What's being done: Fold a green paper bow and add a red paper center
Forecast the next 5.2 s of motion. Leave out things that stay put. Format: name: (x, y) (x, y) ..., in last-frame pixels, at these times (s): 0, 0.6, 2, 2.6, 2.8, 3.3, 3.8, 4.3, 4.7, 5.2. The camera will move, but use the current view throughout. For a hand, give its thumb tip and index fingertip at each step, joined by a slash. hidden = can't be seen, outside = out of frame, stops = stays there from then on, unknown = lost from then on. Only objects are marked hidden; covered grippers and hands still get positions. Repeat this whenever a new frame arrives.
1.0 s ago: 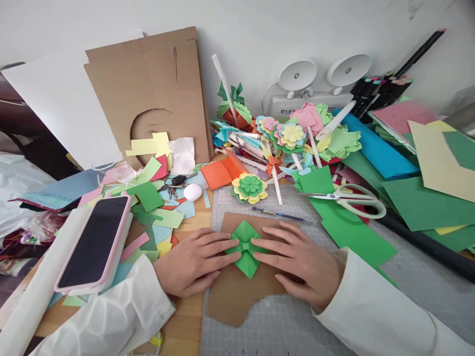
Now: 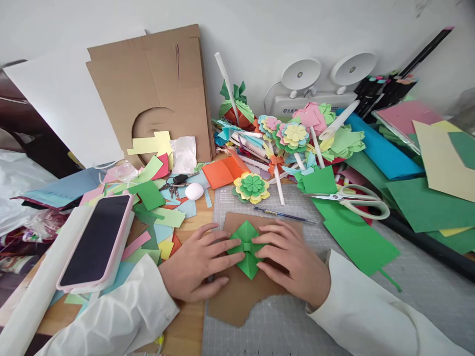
folded green paper bow: (246, 248) (247, 248) (247, 247) (246, 248) (244, 256) (246, 257) (244, 256) (245, 255) (246, 254) (245, 262)
left hand: (226, 277)/(248, 258) (227, 285)/(251, 260) (226, 275)/(245, 250) (228, 263)/(246, 249) (221, 259)/(241, 250) (232, 262)/(243, 254) (230, 259)/(243, 253) (229, 262)/(246, 250) (227, 262)/(246, 251) (237, 290)/(250, 253)
right hand: (262, 260)/(258, 262) (264, 256)/(250, 257) (264, 266)/(250, 255) (266, 269)/(248, 262) (266, 289)/(246, 280) (276, 285)/(250, 280) (269, 292)/(249, 282) (266, 296)/(240, 274) (267, 300)/(236, 276) (283, 273)/(261, 261)

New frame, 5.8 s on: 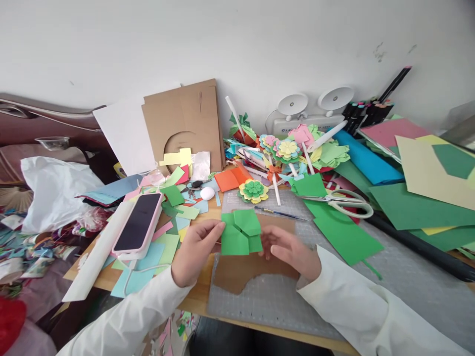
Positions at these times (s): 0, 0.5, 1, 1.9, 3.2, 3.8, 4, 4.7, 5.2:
folded green paper bow: (241, 232) (256, 253) (237, 243) (239, 239) (238, 237) (238, 234) stops
black utility knife: (423, 248) (423, 248) (423, 248) (423, 248) hidden hidden (363, 226) (347, 217) (340, 234)
left hand: (228, 223)/(230, 236) (252, 257)/(255, 230) (237, 240)/(237, 221) (228, 254)/(242, 240) (228, 256)/(242, 238) (229, 257)/(244, 234) (234, 256)/(246, 232) (239, 259)/(247, 233) (234, 252)/(244, 232)
right hand: (270, 245)/(257, 238) (258, 251)/(262, 256) (278, 224)/(272, 224) (381, 261)/(375, 238) unknown

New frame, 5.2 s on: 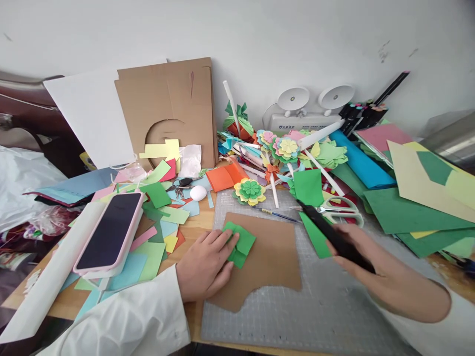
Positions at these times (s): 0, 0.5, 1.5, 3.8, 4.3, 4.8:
black utility knife: (335, 238) (312, 239) (273, 203) (307, 210) (311, 225) (299, 227)
left hand: (231, 265)/(242, 240) (231, 254)/(236, 242) (243, 250)/(248, 242) unknown
right hand: (334, 250)/(328, 233) (317, 253)/(313, 248) (272, 214)/(255, 206) (303, 214)/(298, 207) (308, 226)/(303, 218) (299, 231)/(295, 221)

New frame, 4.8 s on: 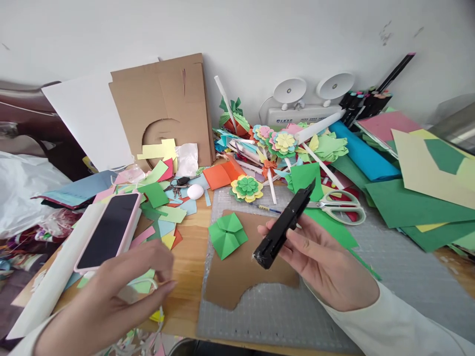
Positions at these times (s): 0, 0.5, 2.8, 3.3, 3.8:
black utility knife: (284, 223) (281, 223) (311, 225) (313, 221) (297, 235)
right hand: (289, 227)/(286, 217) (280, 228)/(278, 217) (306, 233)/(303, 220) (308, 228)/(304, 219) (301, 237)/(293, 239)

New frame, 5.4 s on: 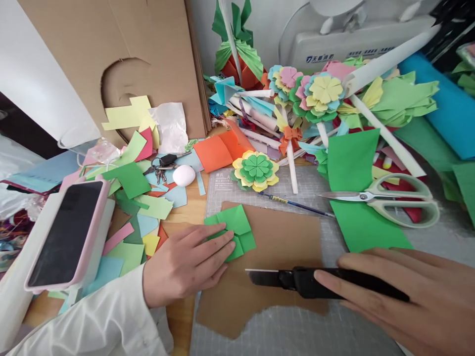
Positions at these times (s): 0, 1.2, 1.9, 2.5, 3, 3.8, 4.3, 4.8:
folded green paper bow: (232, 232) (235, 230) (234, 229) (237, 244) (239, 245) (229, 239) (228, 229) (236, 227)
black utility knife: (327, 283) (308, 266) (299, 252) (301, 259) (298, 255) (344, 267) (363, 269) (328, 247)
left hand: (226, 260)/(237, 248) (229, 258)/(243, 245) (230, 259)/(243, 244) (231, 279)/(245, 265) (230, 280)/(248, 266) (227, 262)/(231, 233) (223, 251)/(230, 230) (233, 245)/(237, 227)
right hand: (374, 281)/(317, 279) (336, 271)/(293, 260) (316, 255)/(286, 243) (323, 256)/(288, 250) (318, 254)/(286, 248) (346, 255)/(319, 223) (354, 255)/(338, 241) (337, 259)/(319, 230)

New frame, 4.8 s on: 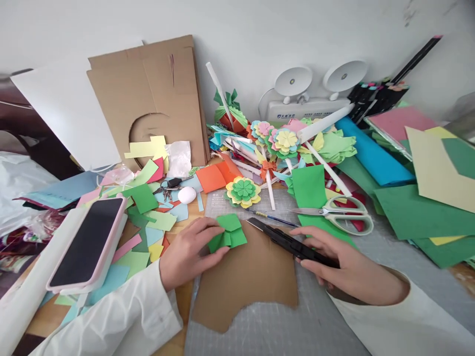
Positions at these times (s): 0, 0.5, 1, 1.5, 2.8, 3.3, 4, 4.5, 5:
folded green paper bow: (228, 232) (235, 243) (235, 241) (235, 240) (236, 240) (233, 242) stops
black utility knife: (295, 247) (293, 249) (286, 241) (286, 244) (282, 274) (273, 276) (266, 283) (270, 275) (280, 247)
left hand: (225, 247)/(229, 233) (232, 269)/(241, 243) (228, 278)/(240, 243) (228, 278)/(240, 243) (229, 277)/(242, 243) (225, 271)/(239, 246) (225, 272)/(239, 248) (225, 271)/(239, 247) (226, 265)/(237, 246)
right hand: (300, 255)/(290, 236) (300, 262)/(285, 241) (304, 251)/(286, 229) (299, 253)/(283, 234) (287, 286)/(284, 282) (278, 290)/(264, 254) (267, 296)/(256, 258) (274, 286)/(259, 251) (300, 253)/(270, 237)

